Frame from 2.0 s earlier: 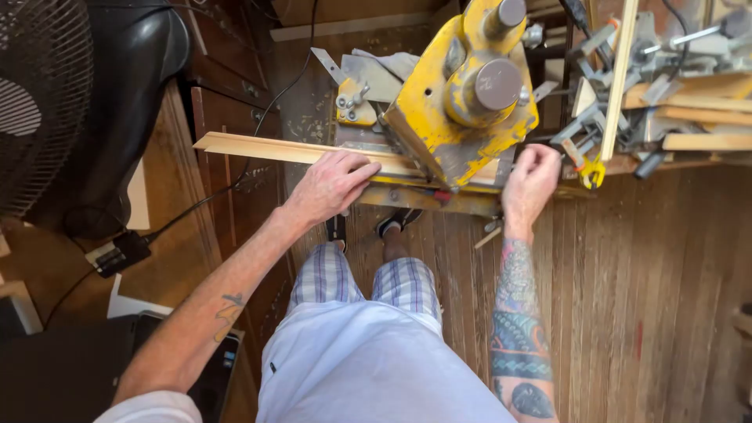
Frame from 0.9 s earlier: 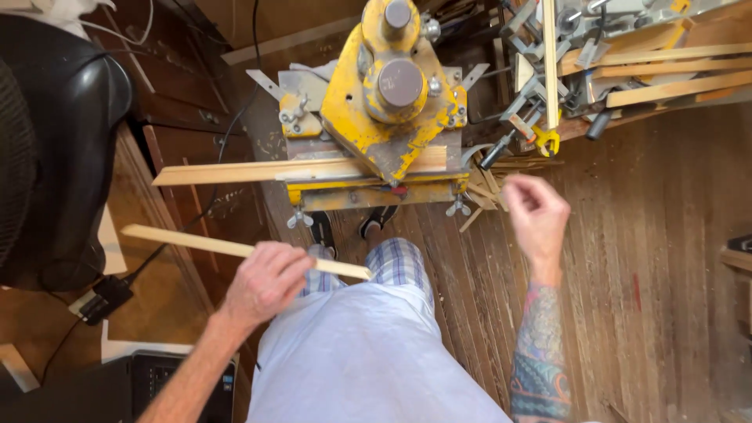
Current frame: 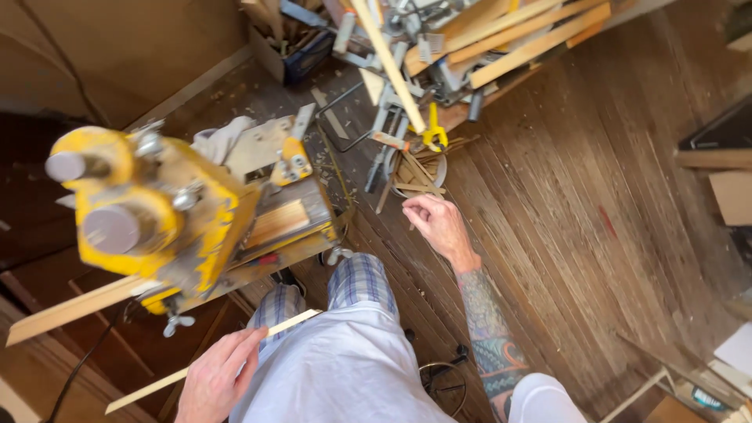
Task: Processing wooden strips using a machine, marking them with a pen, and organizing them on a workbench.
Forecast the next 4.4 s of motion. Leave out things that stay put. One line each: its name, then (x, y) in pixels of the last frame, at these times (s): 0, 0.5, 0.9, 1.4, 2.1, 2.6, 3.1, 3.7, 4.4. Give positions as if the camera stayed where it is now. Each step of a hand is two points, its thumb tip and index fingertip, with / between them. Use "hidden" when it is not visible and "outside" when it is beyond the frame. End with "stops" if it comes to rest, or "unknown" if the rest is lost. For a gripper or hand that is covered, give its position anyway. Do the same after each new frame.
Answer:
long thin wooden strip: (214, 362) (209, 368) (85, 377) (92, 320) (504, 337) (654, 281) outside outside outside
left hand: (255, 349)/(263, 329) (253, 353)/(257, 334) (130, 328)/(117, 305) (157, 289)/(154, 266) (533, 345)/(536, 341) (659, 282)/(663, 276) outside outside outside
right hand: (406, 211)/(406, 210) (401, 216)/(398, 213) (385, 225)/(381, 220) (379, 287)/(375, 279) (573, 331)/(564, 324) (743, 340)/(738, 333) outside outside outside

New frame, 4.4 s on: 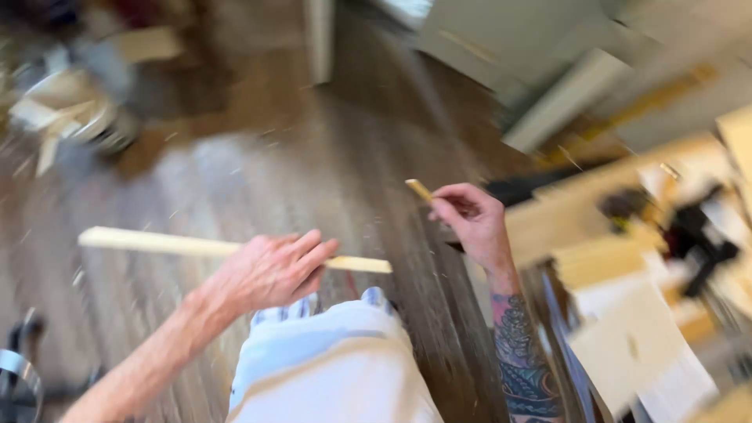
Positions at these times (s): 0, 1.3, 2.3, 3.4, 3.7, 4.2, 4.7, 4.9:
long thin wooden strip: (235, 250) outside outside outside outside outside outside outside
small short wooden piece: (421, 192) outside hidden hidden hidden hidden hidden hidden
left hand: (323, 268)/(323, 257) outside outside outside outside outside outside outside
right hand: (434, 204)/(435, 193) outside outside outside outside outside outside outside

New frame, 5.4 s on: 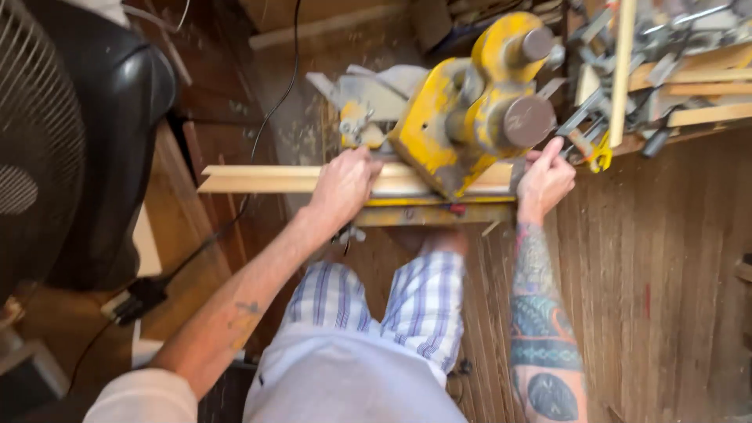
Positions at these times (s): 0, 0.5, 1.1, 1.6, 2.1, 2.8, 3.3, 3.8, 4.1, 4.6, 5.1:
left hand: (375, 173)/(375, 182) (378, 171)/(383, 171) (373, 168)/(378, 168) (384, 175)/(377, 176) (383, 176)/(376, 177) (383, 178)/(378, 176) (374, 170)/(379, 172) (375, 169)/(382, 168) (376, 169)/(381, 168) (378, 163)/(382, 168) (382, 174)/(378, 179)

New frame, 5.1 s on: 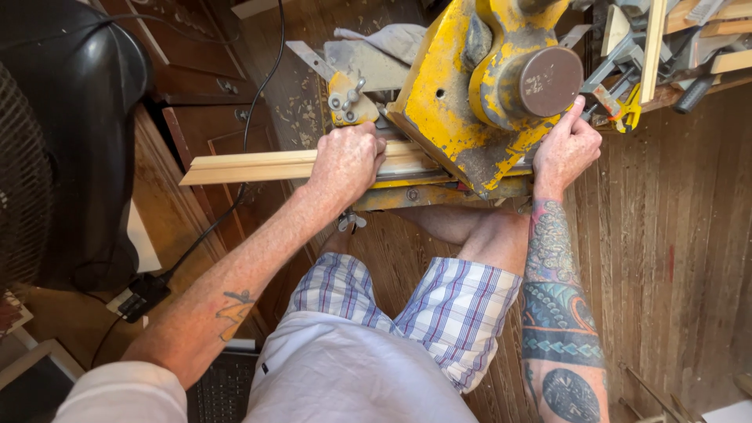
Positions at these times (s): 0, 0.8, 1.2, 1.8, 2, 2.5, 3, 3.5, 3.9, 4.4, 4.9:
left hand: (380, 154)/(377, 159) (381, 149)/(376, 157) (375, 151)/(377, 159) (370, 148)/(384, 149) (371, 147)/(384, 149) (376, 154)/(382, 153) (383, 156)/(381, 151) (368, 157)/(375, 144) (372, 159)/(376, 142) (369, 159)/(375, 147) (367, 159)/(374, 149)
right hand: (583, 95)/(549, 127) (581, 99)/(545, 123) (582, 98)/(548, 123) (579, 104)/(550, 125) (577, 104)/(549, 126) (577, 100)/(549, 125) (579, 102)/(550, 127) (580, 106)/(556, 144) (581, 103)/(553, 141) (581, 103)/(547, 137) (582, 103)/(552, 142)

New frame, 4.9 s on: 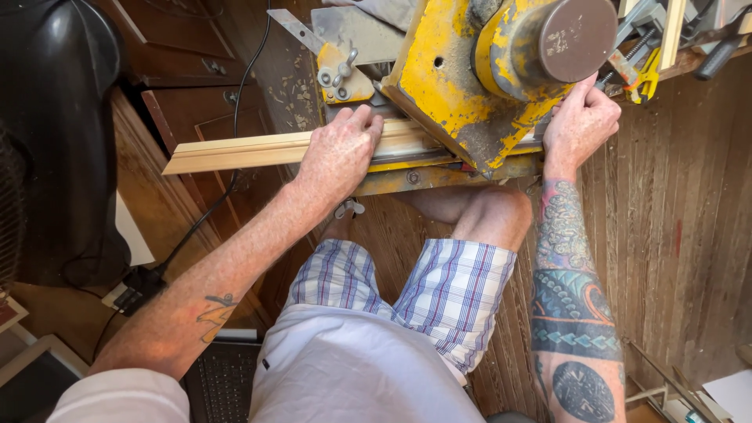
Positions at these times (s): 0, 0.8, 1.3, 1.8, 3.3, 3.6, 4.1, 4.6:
left hand: (362, 140)/(368, 129) (364, 142)/(372, 118) (367, 144)/(375, 117) (365, 138)/(371, 119) (365, 145)/(375, 117) (366, 145)/(377, 116) (366, 143)/(372, 121) (365, 142)/(371, 127)
right hand: (595, 72)/(561, 116) (595, 67)/(553, 101) (598, 68)/(555, 101) (597, 66)/(557, 101) (597, 66)/(556, 103) (598, 67)/(555, 102) (595, 67)/(555, 102) (594, 65)/(553, 97)

